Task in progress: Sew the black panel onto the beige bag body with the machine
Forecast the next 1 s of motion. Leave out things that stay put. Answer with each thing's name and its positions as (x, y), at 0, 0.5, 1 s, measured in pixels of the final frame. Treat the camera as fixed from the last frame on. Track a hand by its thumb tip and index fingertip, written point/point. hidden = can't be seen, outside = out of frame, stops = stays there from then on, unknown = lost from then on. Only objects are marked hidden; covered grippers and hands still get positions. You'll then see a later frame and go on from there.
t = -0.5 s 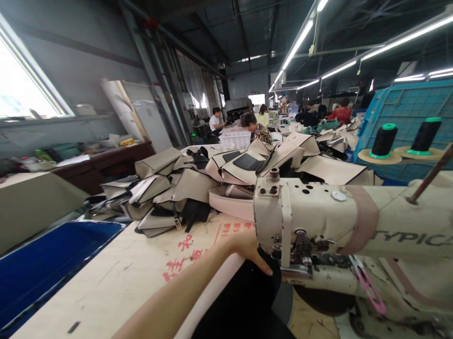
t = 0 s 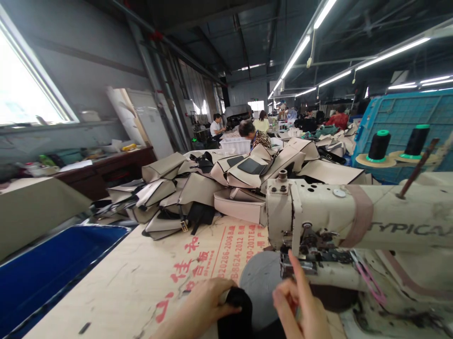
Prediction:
beige bag with black panel and buckle: (223, 320) (221, 338) outside
left hand: (240, 309)/(240, 297) (247, 309)/(248, 294) outside

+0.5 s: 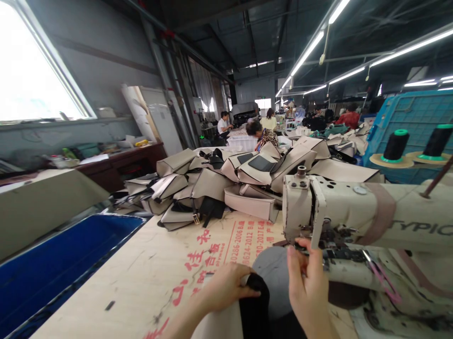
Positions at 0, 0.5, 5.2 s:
beige bag with black panel and buckle: (237, 317) (211, 315) (267, 320)
left hand: (261, 294)/(261, 281) (240, 327)/(241, 318) (234, 319)/(250, 284)

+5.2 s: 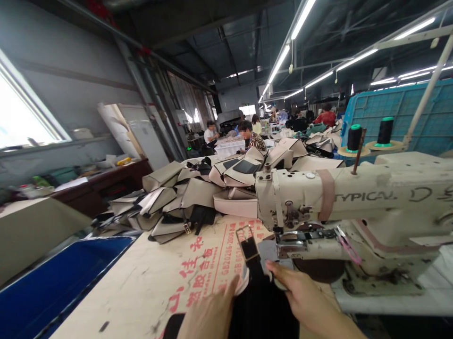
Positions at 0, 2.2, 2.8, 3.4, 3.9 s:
beige bag with black panel and buckle: (251, 301) (274, 283) (277, 284) (279, 292) (279, 294)
left hand: (222, 305)/(237, 276) (271, 290)/(282, 290) (279, 290)/(280, 293) (272, 289)/(285, 277) (268, 281)/(277, 280)
right hand: (289, 293)/(265, 266) (289, 290)/(279, 285) (292, 284)/(285, 290) (288, 282)/(293, 291) (290, 280)/(279, 271)

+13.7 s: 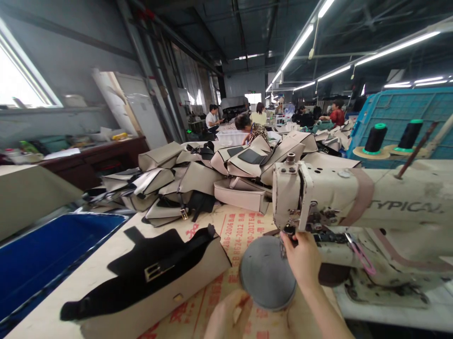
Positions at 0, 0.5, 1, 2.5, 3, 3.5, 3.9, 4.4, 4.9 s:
small red thread snips: hidden hidden hidden hidden (356, 246) (333, 322) (311, 299) (314, 275) (313, 246)
left hand: (254, 297)/(254, 311) (280, 243)/(278, 236) (291, 261)/(287, 264) unknown
right hand: (285, 235)/(291, 237) (295, 269)/(295, 276) (297, 278)/(297, 289) unknown

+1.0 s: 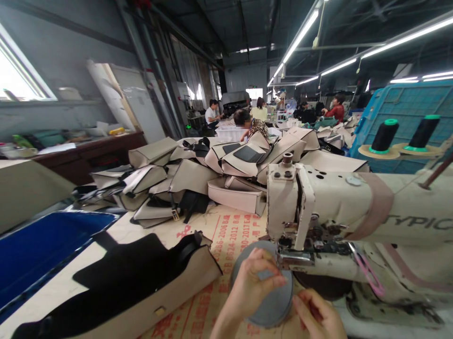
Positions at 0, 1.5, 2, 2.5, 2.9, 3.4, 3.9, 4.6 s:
small red thread snips: hidden hidden (363, 262) outside (309, 333) (313, 298) (312, 260) (314, 258)

